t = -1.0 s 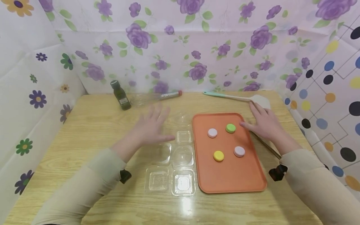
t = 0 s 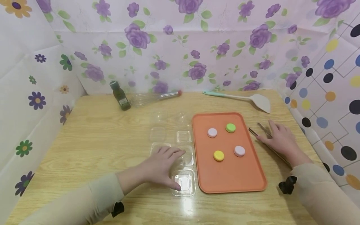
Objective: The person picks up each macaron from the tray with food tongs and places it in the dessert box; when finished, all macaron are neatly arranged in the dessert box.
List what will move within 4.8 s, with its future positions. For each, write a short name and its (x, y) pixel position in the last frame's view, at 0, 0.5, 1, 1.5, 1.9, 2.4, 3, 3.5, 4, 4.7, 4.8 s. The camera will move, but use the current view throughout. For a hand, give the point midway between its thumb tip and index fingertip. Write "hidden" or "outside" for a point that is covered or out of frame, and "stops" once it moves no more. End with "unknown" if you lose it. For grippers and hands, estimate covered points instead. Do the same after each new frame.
metal food tongs: (276, 152) (277, 150) (279, 147) (277, 156) (279, 158) (276, 159) (245, 165) (227, 175) (224, 177) stops
pale lilac macaron: (240, 151) (240, 151) (240, 151) (240, 151) (240, 151) (236, 149) (206, 160) (190, 175) (187, 178) stops
left hand: (181, 167) (180, 176) (180, 179) stops
right hand: (259, 127) (259, 133) (256, 135) (246, 148) (244, 152) (241, 152) (213, 161) (198, 173) (195, 177) stops

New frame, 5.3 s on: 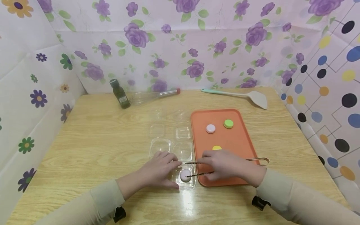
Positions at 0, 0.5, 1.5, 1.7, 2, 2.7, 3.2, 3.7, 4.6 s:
metal food tongs: (227, 166) (246, 155) (258, 154) (257, 154) (255, 154) (239, 140) (223, 132) (216, 130) (216, 129)
yellow macaron: (217, 149) (217, 149) (217, 149) (217, 150) (215, 149) (203, 134) (189, 127) (183, 129) (183, 131)
left hand: (178, 173) (178, 147) (177, 126) (179, 126) stops
right hand: (199, 167) (216, 154) (227, 153) (225, 153) (223, 152) (210, 137) (197, 130) (192, 131) (191, 132)

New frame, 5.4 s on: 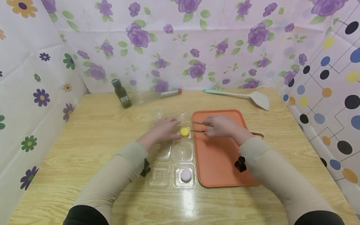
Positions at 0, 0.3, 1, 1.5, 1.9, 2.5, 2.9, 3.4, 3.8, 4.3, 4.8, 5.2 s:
metal food tongs: (227, 131) (234, 131) (250, 128) (263, 133) (268, 136) (267, 136) (263, 133) (249, 127) (234, 124) (220, 123) (201, 125) (195, 127)
green macaron: (230, 124) (230, 124) (230, 124) (230, 124) (230, 124) (230, 124) (227, 119) (213, 116) (198, 116) (185, 118) (168, 123) (162, 125)
left hand: (180, 129) (180, 128) (179, 122) (176, 115) (168, 118) (155, 124) stops
right hand: (200, 128) (207, 127) (221, 124) (233, 127) (240, 128) (237, 129) (234, 126) (221, 121) (207, 121) (193, 121) (178, 125) (172, 128)

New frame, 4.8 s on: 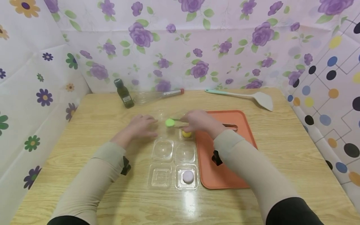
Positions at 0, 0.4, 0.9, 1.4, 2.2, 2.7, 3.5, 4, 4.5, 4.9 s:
metal food tongs: (204, 126) (197, 128) (193, 129) (193, 129) (193, 128) (204, 129) (234, 129) (248, 133) (251, 135) (251, 135)
green macaron: (170, 123) (165, 126) (161, 127) stops
left hand: (156, 127) (156, 127) (156, 127) (156, 126) (156, 127) (156, 126) (157, 127) (158, 143) (157, 164) (156, 169)
right hand: (180, 125) (174, 128) (171, 129) (170, 129) (170, 129) (180, 127) (206, 125) (219, 129) (221, 132) (220, 132)

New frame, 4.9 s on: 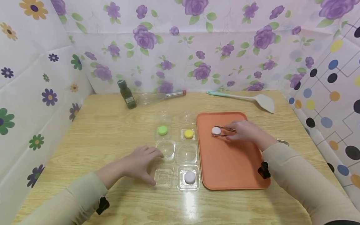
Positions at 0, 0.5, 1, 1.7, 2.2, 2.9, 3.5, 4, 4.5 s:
metal food tongs: (253, 137) (251, 136) (249, 136) (229, 143) (218, 151) (206, 162) (202, 164) stops
pale lilac macaron: (216, 131) (215, 130) (211, 128) (192, 141) (181, 154) (170, 170) (166, 175) stops
left hand: (158, 169) (157, 170) (156, 173) stops
right hand: (222, 133) (221, 132) (218, 131) (200, 142) (191, 153) (180, 167) (176, 172) stops

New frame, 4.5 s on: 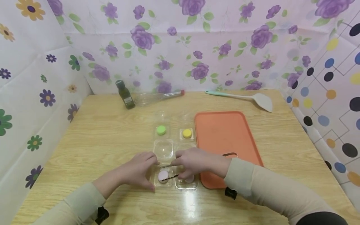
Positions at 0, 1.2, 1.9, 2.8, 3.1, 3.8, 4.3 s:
metal food tongs: (200, 164) (251, 143) (275, 142) (279, 149) (281, 151) stops
left hand: (156, 175) (160, 163) (160, 160) (165, 155) (168, 150) (175, 149) (176, 150)
right hand: (174, 171) (224, 135) (252, 127) (258, 131) (255, 128) (205, 143) (192, 149)

